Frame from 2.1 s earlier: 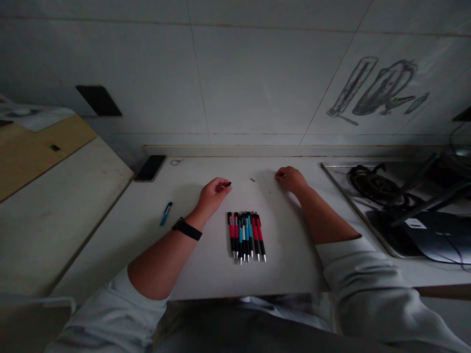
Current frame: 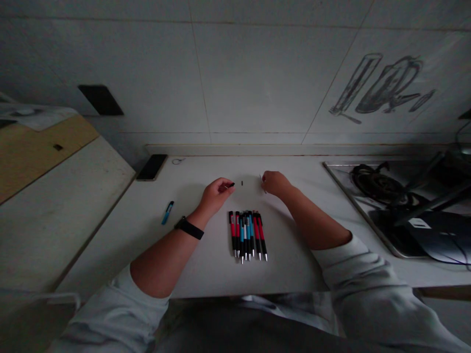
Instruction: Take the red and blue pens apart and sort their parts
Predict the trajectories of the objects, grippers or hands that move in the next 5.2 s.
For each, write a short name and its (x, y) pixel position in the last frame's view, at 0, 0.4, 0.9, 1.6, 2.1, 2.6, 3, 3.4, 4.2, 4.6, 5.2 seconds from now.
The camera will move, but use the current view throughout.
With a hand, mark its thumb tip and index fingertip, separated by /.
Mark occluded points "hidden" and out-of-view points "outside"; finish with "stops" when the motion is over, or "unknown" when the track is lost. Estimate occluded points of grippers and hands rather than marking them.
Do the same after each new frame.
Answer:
black pen grip section: (230, 185) (231, 186) (236, 196) (241, 190) (241, 189) (244, 186) (244, 190) (244, 191) (242, 198) (206, 178) (206, 180)
silver pen tip: hidden hidden hidden hidden hidden (231, 189) hidden hidden (186, 178) stops
left hand: (233, 189)/(232, 185) (234, 190)/(233, 185) (239, 200)/(241, 189) (235, 188)/(234, 195) (234, 187)/(233, 194) (230, 184)/(229, 192) (183, 177)/(186, 177) (184, 178)/(187, 179) (240, 207)/(250, 195) (206, 186)/(207, 176) (206, 186)/(206, 174)
right hand: (266, 185)/(264, 182) (263, 184)/(262, 181) (243, 198)/(243, 201) (247, 188)/(248, 197) (245, 191)/(245, 190) (246, 191)/(246, 187) (247, 192)/(246, 189) (247, 193)/(245, 189) (243, 198)/(244, 180) (252, 188)/(250, 175) (262, 219)/(259, 209)

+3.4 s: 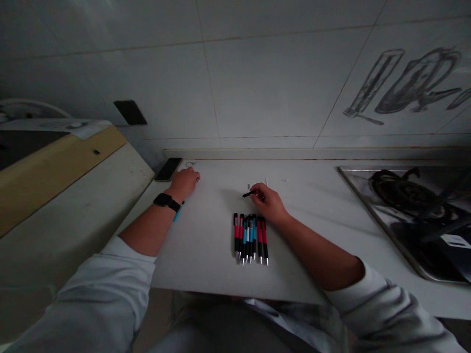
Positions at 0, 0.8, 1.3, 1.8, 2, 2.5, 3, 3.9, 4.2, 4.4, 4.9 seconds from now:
black pen grip section: (249, 194) (246, 201) (215, 181) stops
red pen barrel: (263, 231) (263, 231) (263, 231) (264, 231) (264, 231) (267, 230) (268, 212) (235, 179) (230, 175) (233, 177) (239, 186)
black pen grip section: (266, 251) (266, 251) (266, 251) (266, 251) (266, 251) (265, 250) (273, 231) (251, 179) (245, 171) (247, 174) (253, 189)
silver pen tip: (267, 262) (267, 262) (267, 262) (267, 263) (267, 262) (263, 261) (276, 240) (259, 178) (252, 171) (255, 174) hidden
left hand: (195, 180)/(198, 181) (244, 210)/(254, 198) (215, 188)/(216, 178) (214, 188)/(215, 177) (217, 178)/(217, 168) (237, 194)/(240, 189) (239, 197)/(242, 190) (226, 181)/(226, 180) (222, 178)/(222, 178) (224, 179)/(224, 179) (231, 187)/(232, 184)
right hand: (252, 196)/(251, 192) (247, 201)/(250, 183) (257, 191)/(256, 179) (267, 223)/(264, 212) (266, 221)/(264, 211) (268, 224)/(264, 212) (264, 204)/(263, 194) (271, 196)/(269, 192) (270, 193)/(266, 190) (270, 190)/(267, 185) (260, 186)/(260, 196)

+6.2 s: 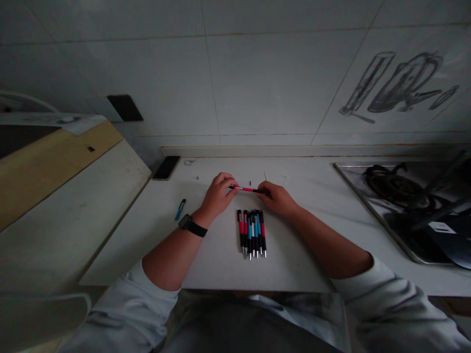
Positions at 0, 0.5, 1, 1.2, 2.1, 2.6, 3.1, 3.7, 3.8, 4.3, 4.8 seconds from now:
red pen barrel: (241, 188) (242, 189) (242, 190) (243, 191) (240, 197) (220, 184) (193, 207) (182, 210) (183, 210) (178, 210) hidden
black pen grip section: (258, 191) (257, 191) (258, 192) (262, 193) (271, 196) (271, 195) (271, 195) (271, 195) (272, 195) (271, 194) (272, 189)
white ink refill: hidden hidden hidden hidden (258, 194) (258, 193) (258, 194) (258, 194) (258, 194) (257, 194) (259, 180)
left hand: (238, 189)/(238, 187) (238, 189)/(239, 187) (239, 190)/(239, 189) (239, 191)/(240, 189) (237, 195)/(240, 194) (218, 183)/(211, 178) (196, 200)/(196, 196) (188, 200)/(189, 199) (188, 201)/(189, 200) (184, 202)/(184, 200) (208, 185)/(208, 185)

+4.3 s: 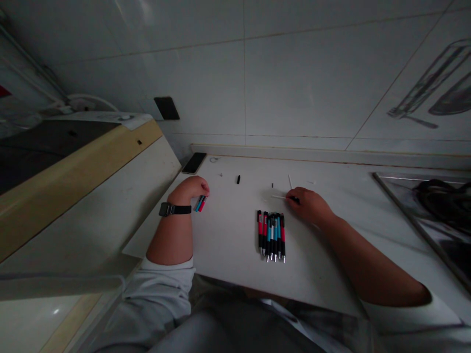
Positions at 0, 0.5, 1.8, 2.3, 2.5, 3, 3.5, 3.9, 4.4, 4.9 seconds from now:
black pen grip section: (294, 199) (297, 193) (260, 194) (259, 193) (259, 192) (259, 192) (258, 191) (254, 187) stops
white ink refill: (280, 197) (285, 183) (297, 180) (296, 184) stops
small white plastic pen part: hidden (267, 202) (267, 202) hidden hidden hidden hidden (265, 202) (319, 169) (318, 181)
small pen spring: hidden hidden (268, 193) (266, 192) (266, 191) (266, 191) (265, 190) (260, 185) stops
left hand: (207, 196)/(207, 194) (231, 182)/(231, 182) (266, 195)/(267, 195) (264, 194)/(265, 193) (264, 193)/(265, 193) (264, 193)/(265, 193) (262, 192)/(263, 192) (259, 188)/(259, 187) stops
right hand: (288, 199)/(286, 200) (286, 189)/(285, 191) (292, 183)/(291, 183) (298, 185)/(298, 180) (301, 186)/(299, 183) (297, 191)/(290, 187) (296, 189)/(289, 186) (267, 202)/(265, 200) (319, 172)/(315, 170) (320, 183)/(318, 182)

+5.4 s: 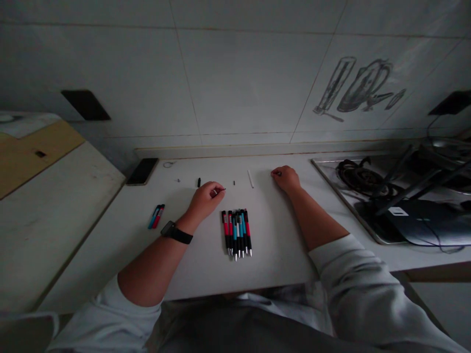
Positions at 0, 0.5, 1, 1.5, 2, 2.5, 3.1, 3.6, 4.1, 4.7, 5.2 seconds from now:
black pen grip section: (217, 191) (218, 190) (212, 186) (212, 187) (213, 186) (213, 187) (223, 195) (231, 186) stops
small pen spring: (224, 189) (225, 186) (220, 180) (239, 183) (237, 182) stops
right hand: (274, 175)/(272, 173) (249, 172)/(246, 169) (224, 177)/(224, 180) (241, 179)/(239, 180) (240, 180)/(238, 180) (240, 180)/(237, 181) (235, 190)/(235, 192) (237, 185)/(237, 192) (235, 189)/(235, 192) (233, 191)/(234, 190) (237, 189)/(236, 186)

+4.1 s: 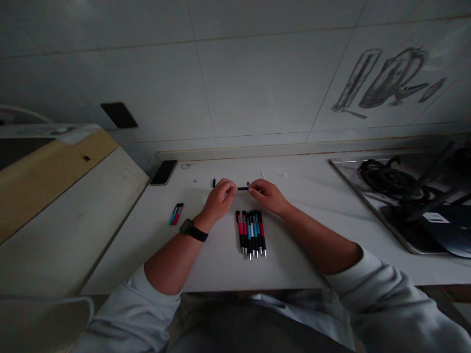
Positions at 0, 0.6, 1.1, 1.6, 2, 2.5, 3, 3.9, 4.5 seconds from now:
black pen grip section: (244, 188) (245, 189) (246, 188) (247, 189) (247, 190) (247, 190) (246, 192) (214, 181) (213, 182)
silver pen tip: hidden hidden (238, 190) (196, 175) (196, 177) (195, 179) stops
left hand: (236, 188)/(237, 193) (236, 189)/(238, 190) (236, 188)/(237, 190) (196, 177)/(198, 176) (195, 181)/(198, 181) (192, 182)/(195, 181) (237, 197)/(244, 182) (215, 189)/(218, 179) (213, 188)/(216, 180)
right hand: (248, 190)/(249, 193) (247, 192)/(248, 190) (251, 190)/(250, 187) (252, 192)/(249, 188) (252, 192)/(249, 188) (251, 193)/(247, 188) (248, 192)/(248, 182) stops

